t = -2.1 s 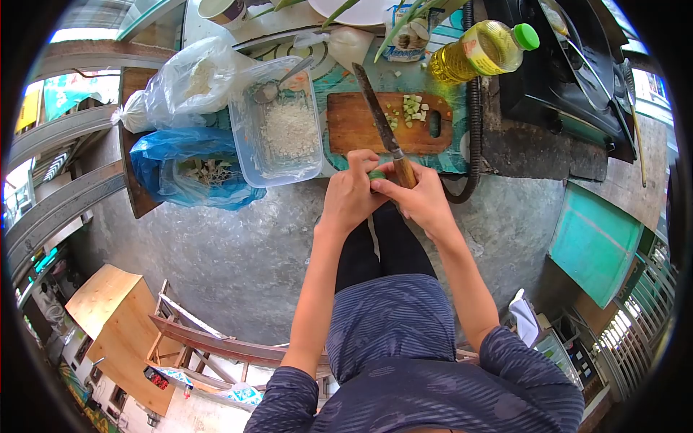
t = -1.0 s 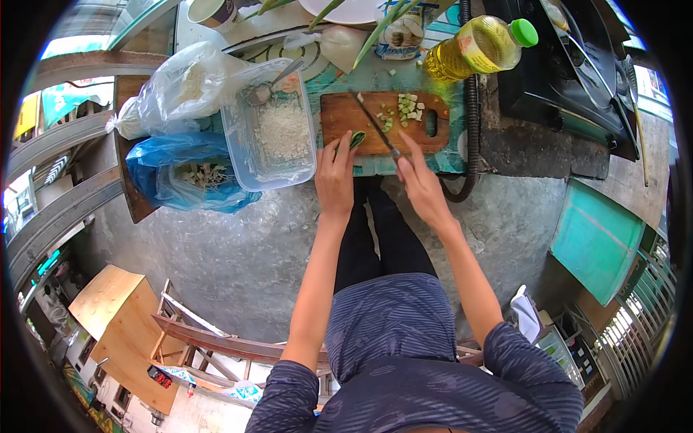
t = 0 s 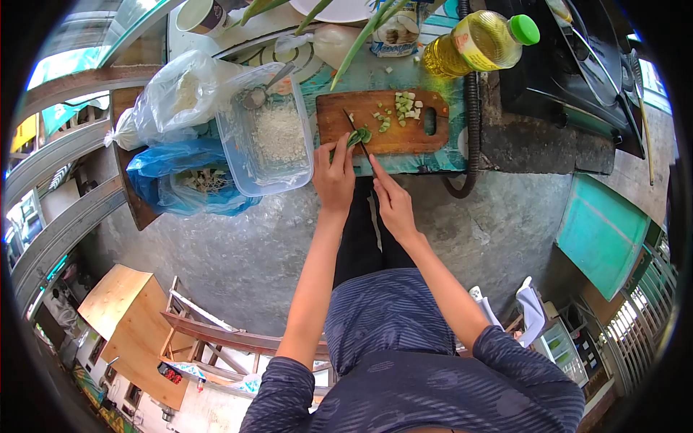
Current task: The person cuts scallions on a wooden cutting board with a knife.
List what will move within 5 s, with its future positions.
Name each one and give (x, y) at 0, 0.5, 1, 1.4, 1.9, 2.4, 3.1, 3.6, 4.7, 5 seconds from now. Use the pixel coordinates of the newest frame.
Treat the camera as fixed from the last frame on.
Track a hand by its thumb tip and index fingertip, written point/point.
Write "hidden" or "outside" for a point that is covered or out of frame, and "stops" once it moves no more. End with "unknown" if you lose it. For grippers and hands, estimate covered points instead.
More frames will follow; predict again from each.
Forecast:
wooden-handled knife: (365, 150) (379, 157) (392, 153) (388, 151) (388, 151) (386, 151) (387, 149) (386, 145) (411, 157) (417, 163)
bunch of green scallion leaves: (351, 141) (350, 141) (350, 141) (350, 141) (352, 142) (378, 156) (377, 155) (378, 153) (387, 163) (390, 166)
left hand: (348, 148)/(348, 133) (349, 148)/(346, 134) (349, 149)/(347, 135) (349, 148)/(346, 135) (352, 150)/(351, 136) (372, 162)/(375, 147) (376, 162)/(376, 149) (377, 161)/(375, 148) (386, 169)/(386, 157) (389, 172)/(389, 160)
right hand: (377, 183)/(374, 157) (390, 190)/(389, 165) (404, 183)/(401, 161) (403, 181)/(398, 157) (398, 181)/(395, 159) (399, 182)/(396, 160) (400, 180)/(396, 159) (400, 175)/(396, 152) (420, 191)/(420, 170) (428, 198)/(425, 178)

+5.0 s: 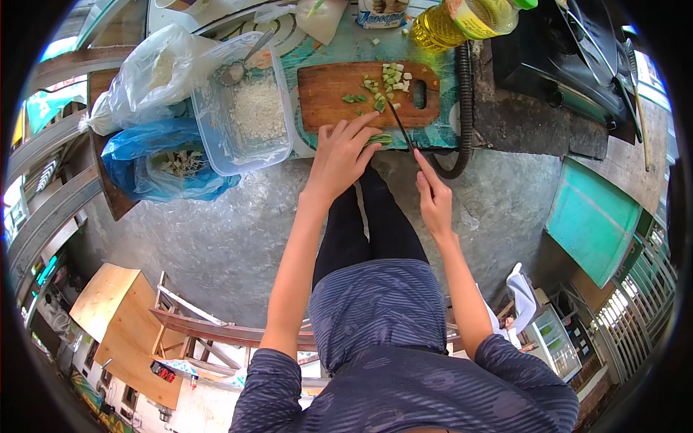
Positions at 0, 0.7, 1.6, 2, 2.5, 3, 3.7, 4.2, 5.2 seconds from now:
wooden-handled knife: (406, 137) (392, 138) (390, 134) (385, 132) (382, 132) (382, 130) (389, 125) (397, 121) (397, 128)
left hand: (376, 146)/(377, 133) (372, 143)/(370, 132) (371, 141)/(367, 133) (371, 144)/(366, 133) (370, 147)/(366, 139) (369, 146)/(364, 140) (374, 142)/(370, 134) (379, 140)/(374, 131) (372, 137)/(368, 129)
right hand: (419, 175)/(415, 154) (408, 176)/(403, 154) (398, 165)/(398, 138) (393, 171)/(392, 148) (393, 171)/(391, 148) (392, 167)/(390, 142) (399, 160)/(400, 134) (404, 157)/(404, 134) (401, 165)/(404, 142)

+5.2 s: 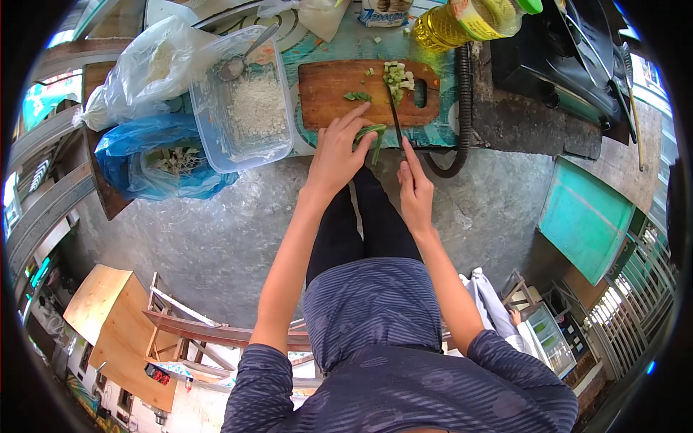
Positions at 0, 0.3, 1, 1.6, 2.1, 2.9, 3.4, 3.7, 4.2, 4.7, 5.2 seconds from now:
wooden-handled knife: (397, 127) (393, 127) (381, 124) (371, 122) (384, 123) (383, 116) (377, 101) (367, 111) (358, 122) (355, 120) (348, 118)
bunch of green scallion leaves: (369, 131) (351, 128) (352, 128) (352, 127) (347, 123) (341, 120) (351, 120) (337, 112) stops
left hand: (373, 135)/(369, 127) (358, 132)/(356, 122) (356, 130)/(352, 121) (355, 130)/(351, 122) (354, 124)/(349, 115) (333, 120)/(342, 112) (349, 126)/(350, 118) (337, 119)/(331, 105) stops

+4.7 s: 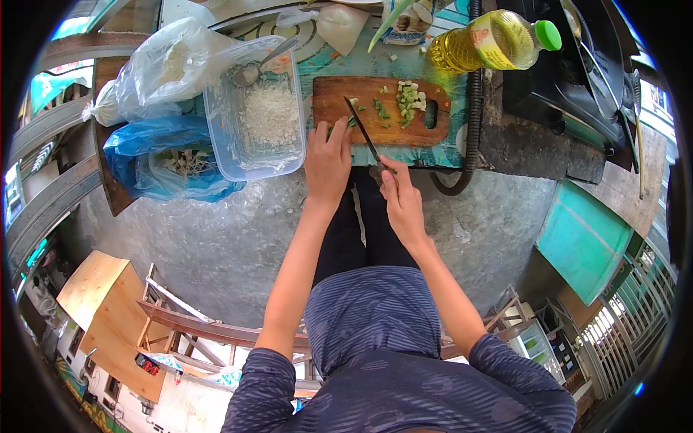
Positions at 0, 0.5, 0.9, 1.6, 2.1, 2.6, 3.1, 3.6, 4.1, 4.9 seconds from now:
right hand: (386, 174)/(382, 160) (372, 169)/(371, 154) (375, 173)/(373, 158) (381, 178)/(378, 161) (378, 174)/(376, 158) (368, 166)/(367, 152) (373, 168)/(371, 153) (378, 173)/(375, 158) (373, 169)/(371, 154) (369, 170)/(368, 156)

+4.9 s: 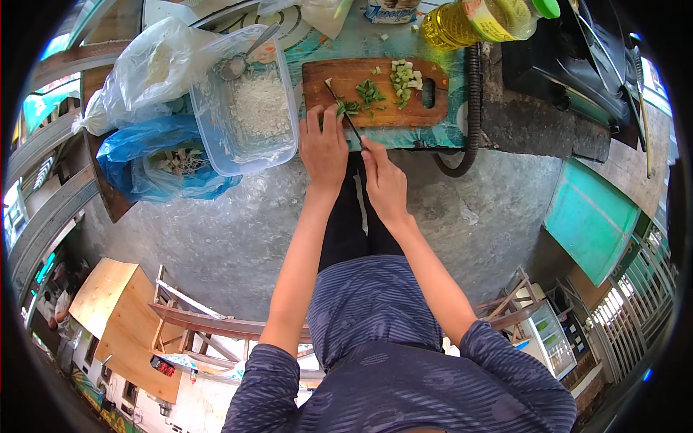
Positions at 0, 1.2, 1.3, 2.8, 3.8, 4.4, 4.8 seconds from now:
wooden-handled knife: (351, 123) (353, 126) (355, 128) (372, 88) (343, 68) (366, 72) (375, 123)
bunch of green scallion leaves: (339, 110) (339, 112) (339, 111) (354, 125) (331, 104) stops
left hand: (339, 118)/(335, 108) (339, 118)/(335, 108) (338, 118)/(333, 109) (351, 116)/(362, 118) (344, 130)/(322, 98) (342, 122)/(315, 97) (342, 117)/(321, 94)
right hand: (367, 155)/(364, 140) (369, 154)/(367, 139) (370, 161)/(368, 145) (361, 123)/(358, 111) (337, 103)/(343, 113) (352, 104)/(362, 96) (388, 155)/(384, 148)

